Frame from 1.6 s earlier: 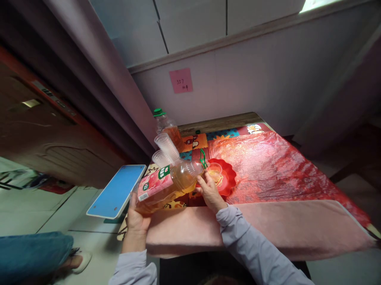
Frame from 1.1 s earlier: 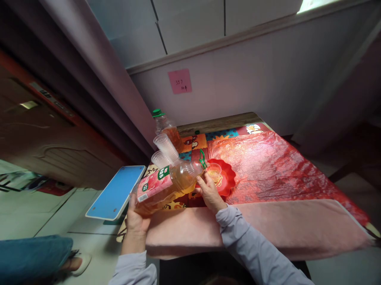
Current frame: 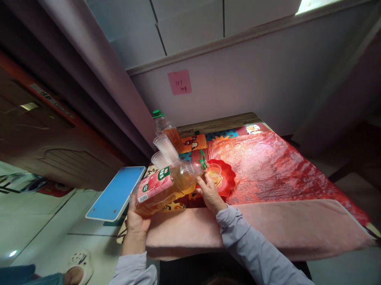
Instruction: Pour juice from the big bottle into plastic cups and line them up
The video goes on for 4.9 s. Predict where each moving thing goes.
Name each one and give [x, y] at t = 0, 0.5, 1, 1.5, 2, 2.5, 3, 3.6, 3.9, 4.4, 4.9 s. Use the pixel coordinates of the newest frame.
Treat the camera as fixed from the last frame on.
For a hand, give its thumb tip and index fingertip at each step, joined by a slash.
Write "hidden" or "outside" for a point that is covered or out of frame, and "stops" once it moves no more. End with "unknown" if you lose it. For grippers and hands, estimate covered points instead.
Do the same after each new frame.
large juice bottle with pink label and green handle: [167, 186] [167, 186] [168, 186] [168, 186] [168, 185] [168, 185] [168, 186] [172, 185] [171, 186] [163, 185] [159, 186]
left hand: [135, 191]/[144, 183] [135, 190]/[143, 182] [135, 189]/[143, 182] [135, 189]/[143, 182] [136, 189]/[143, 182] [137, 188]/[143, 181] [125, 193]/[145, 182] [143, 194]/[154, 184] [145, 195]/[156, 188] [165, 204]/[150, 172] [158, 199]/[144, 174]
right hand: [196, 176]/[194, 171] [196, 176]/[194, 170] [197, 176]/[194, 170] [196, 176]/[194, 170] [196, 175]/[194, 170] [197, 175]/[195, 170] [197, 175]/[195, 168] [192, 176]/[193, 166] [187, 179]/[190, 166] [172, 184]/[177, 167] [204, 172]/[208, 161]

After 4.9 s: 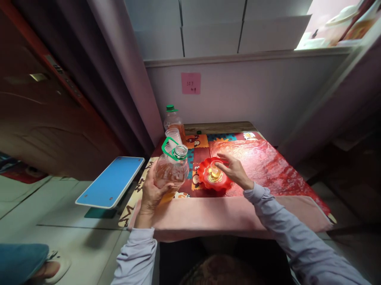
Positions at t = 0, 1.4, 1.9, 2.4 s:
large juice bottle with pink label and green handle: [172, 172] [171, 175] [168, 176] [166, 177]
clear plastic cup: [216, 169] [267, 138] stops
right hand: [213, 164]/[215, 156] [262, 138]/[271, 130] [260, 138]/[269, 132] [270, 123]/[280, 121]

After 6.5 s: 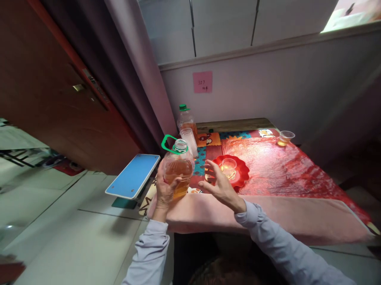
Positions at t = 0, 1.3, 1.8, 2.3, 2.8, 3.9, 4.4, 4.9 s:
large juice bottle with pink label and green handle: hidden [195, 171] [198, 169] [193, 172] [187, 176] [186, 176] [187, 176] [188, 174]
right hand: [198, 181]/[205, 159] [211, 171]/[202, 156] [215, 167]/[205, 156] [218, 163]/[207, 151] [217, 168]/[203, 156] [213, 165]/[205, 156] [215, 163]/[205, 157] [216, 162]/[206, 158]

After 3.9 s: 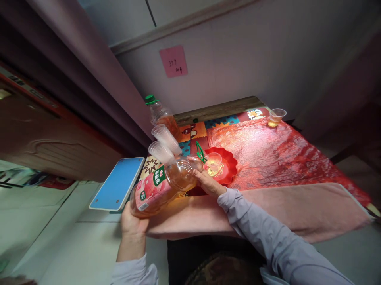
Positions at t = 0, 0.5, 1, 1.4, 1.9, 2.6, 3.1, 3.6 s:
right hand: [190, 170]/[184, 158] [192, 168]/[185, 159] [194, 166]/[185, 159] [194, 164]/[184, 161] [195, 163]/[184, 160] stops

